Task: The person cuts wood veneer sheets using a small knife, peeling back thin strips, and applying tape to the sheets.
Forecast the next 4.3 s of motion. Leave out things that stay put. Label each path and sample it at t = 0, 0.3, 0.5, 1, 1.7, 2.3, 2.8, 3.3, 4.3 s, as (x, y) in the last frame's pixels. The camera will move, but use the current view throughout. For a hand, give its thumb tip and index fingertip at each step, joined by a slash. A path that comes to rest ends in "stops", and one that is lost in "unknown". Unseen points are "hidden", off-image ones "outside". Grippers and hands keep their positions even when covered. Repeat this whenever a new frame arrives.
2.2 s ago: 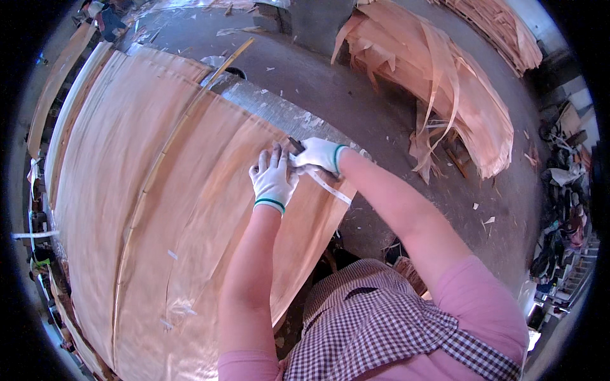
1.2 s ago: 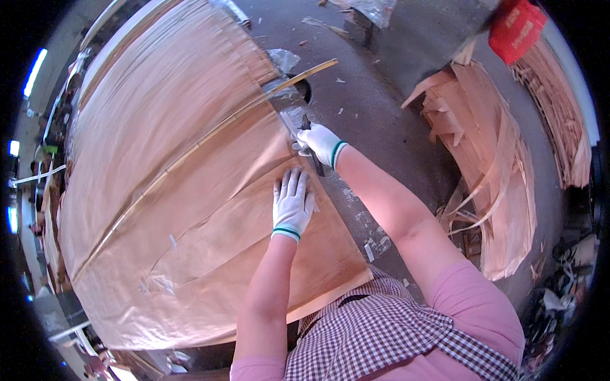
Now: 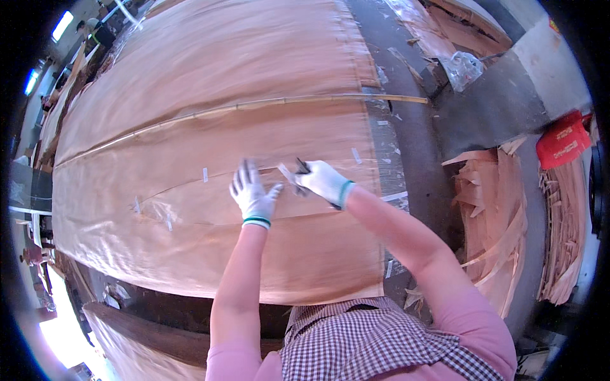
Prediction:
small dark knife: (309, 173) (290, 170) (319, 188) (335, 221) (473, 167) (442, 153) (416, 142) (396, 104) (391, 18)
long bamboo stick: (224, 109) (224, 109) (224, 109) (224, 109) (224, 109) (224, 109) (224, 109) (249, 124) (286, 6)
large patched veneer sheet: (210, 195) (210, 195) (210, 195) (210, 195) (210, 195) (210, 195) (210, 195) (210, 195) (194, 96)
white tape strip: (289, 175) (323, 205) (307, 195) (385, 201) (450, 208) hidden hidden (382, 212) (382, 212)
left hand: (272, 183)/(257, 158) (274, 188)/(268, 168) (271, 188)/(263, 168) (305, 241)/(305, 214) (363, 209)/(349, 194) (366, 212)/(354, 195) (368, 223)/(355, 208) (353, 119)/(346, 113) (314, 8)/(313, 17)
right hand: (287, 173)/(296, 187) (281, 181)/(289, 180) (312, 198)/(315, 202) (332, 225)/(335, 221) (464, 167)/(461, 171) (390, 186)/(388, 184) (416, 149)/(410, 153) (404, 108)/(399, 110) (393, 21)/(388, 20)

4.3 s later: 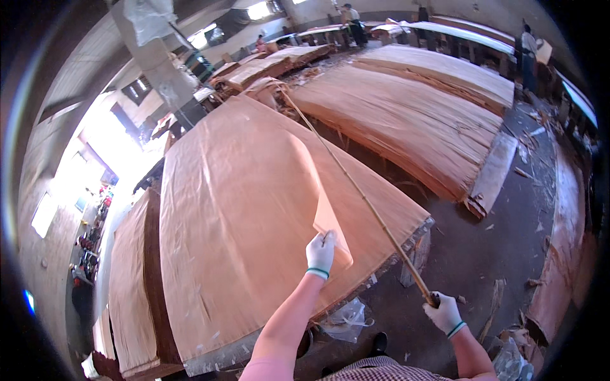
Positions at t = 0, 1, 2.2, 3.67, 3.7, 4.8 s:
small dark knife: (434, 300) (230, 378) (198, 369) (154, 363) (156, 363) (148, 319)
long bamboo stick: (360, 192) (270, 328) outside outside outside hidden
large patched veneer sheet: (238, 214) (191, 255) (133, 321) (140, 321) (141, 322) (147, 317)
left hand: (332, 233)/(332, 239) (216, 329)/(219, 322) outside (116, 362)/(115, 358) (116, 362)/(115, 359) (122, 368)/(121, 368)
right hand: (425, 306)/(428, 299) outside/(225, 377) (192, 356)/(193, 361) (150, 361)/(153, 362) (152, 362)/(155, 363) (148, 320)/(148, 318)

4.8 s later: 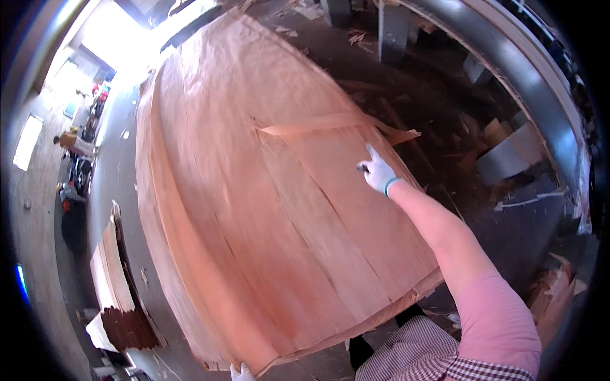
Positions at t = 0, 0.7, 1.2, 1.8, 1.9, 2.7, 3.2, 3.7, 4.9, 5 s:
small dark knife: (364, 169) (360, 172) (500, 240) (450, 277) (458, 253) hidden hidden (453, 243) hidden hidden
large patched veneer sheet: (267, 190) (276, 198) (285, 199) (286, 205) (296, 211) (243, 209) (255, 197) (262, 181) (292, 243) (290, 247)
long thin veneer strip: (334, 122) (337, 160) (481, 178) (455, 342) (455, 342) hidden hidden hidden hidden hidden
left hand: (245, 364)/(235, 361) (248, 369)/(239, 368) (241, 358)/(234, 354) (234, 360)/(226, 357) (232, 356)/(228, 353) (228, 371)/(228, 370) (212, 349)/(213, 349) (218, 334)/(221, 337) (214, 346)/(209, 342) (218, 346)/(213, 341)
right hand: (367, 171)/(358, 169) (347, 179)/(347, 173) (502, 247)/(505, 235) (453, 278)/(452, 276) (457, 254)/(458, 249) (442, 236)/(443, 238) (436, 243)/(437, 249) (445, 241)/(445, 244) (449, 235)/(451, 238) (452, 236)/(454, 240)

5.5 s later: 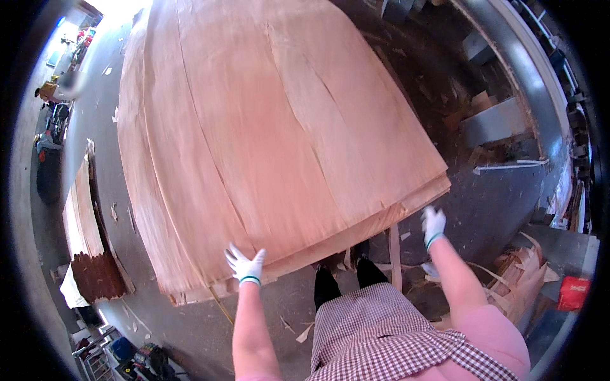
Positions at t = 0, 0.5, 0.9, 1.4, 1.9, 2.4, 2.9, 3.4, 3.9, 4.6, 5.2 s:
small dark knife: hidden (335, 262) (305, 281) (346, 296) (391, 304) (493, 273) (556, 179) (549, 144) (515, 48) (491, 23) (494, 22)
long bamboo stick: (219, 305) (219, 305) (219, 305) (138, 178) outside hidden hidden (545, 55) (507, 72) stops
large patched veneer sheet: (262, 133) (263, 118) (222, 120) (257, 4) stops
left hand: (263, 254)/(228, 244) (169, 271)/(168, 267) (160, 285)/(161, 283) (236, 278)/(235, 280) (386, 317)/(388, 312) (465, 236)/(464, 237) (494, 163)/(486, 161) (420, 182)/(415, 183) (402, 45)/(401, 49) (416, 26)/(415, 28) (440, 12)/(439, 13)
right hand: (428, 207)/(427, 212) (326, 266)/(329, 264) (298, 285)/(302, 285) (342, 293)/(341, 295) (379, 321)/(380, 300) (491, 280)/(484, 272) (554, 176)/(554, 178) (548, 141)/(549, 145) (512, 45)/(510, 46) (491, 24)/(492, 26) (492, 22)/(494, 26)

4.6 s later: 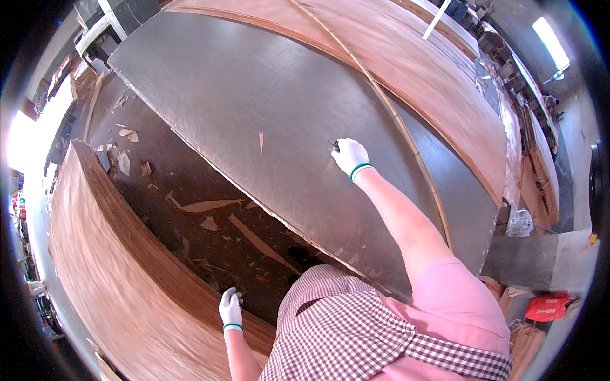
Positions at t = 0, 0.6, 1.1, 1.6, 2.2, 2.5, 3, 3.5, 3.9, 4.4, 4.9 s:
small dark knife: (335, 147) (340, 145) (335, 152) (330, 151) (210, 247) (167, 284) (151, 322) (146, 323) (156, 323) (160, 329) (165, 326)
left hand: (234, 296)/(235, 289) (244, 258)/(245, 250) (255, 248)/(258, 240) (258, 245)/(262, 237) (210, 263)/(212, 256) (167, 306)/(166, 303) (166, 336)/(164, 333) (178, 342)/(177, 336) (205, 321)/(207, 330) (197, 328)/(201, 334) (175, 334)/(168, 336)
right hand: (335, 152)/(339, 151) (335, 154)/(341, 156) (333, 157)/(339, 154) (320, 165)/(325, 165) (217, 263)/(221, 261) (160, 290)/(164, 294) (157, 331)/(157, 329) (149, 332)/(151, 332) (157, 332)/(158, 330) (166, 335)/(166, 333) (169, 331)/(171, 329)

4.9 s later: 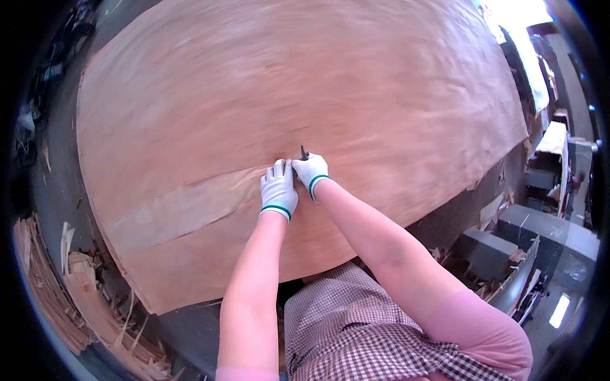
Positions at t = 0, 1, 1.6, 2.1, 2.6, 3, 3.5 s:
small dark knife: (305, 157) outside hidden hidden outside outside outside
left hand: (287, 185)/(288, 160) (310, 335)/(313, 333) outside outside outside outside outside
right hand: (292, 161)/(294, 164) outside unknown

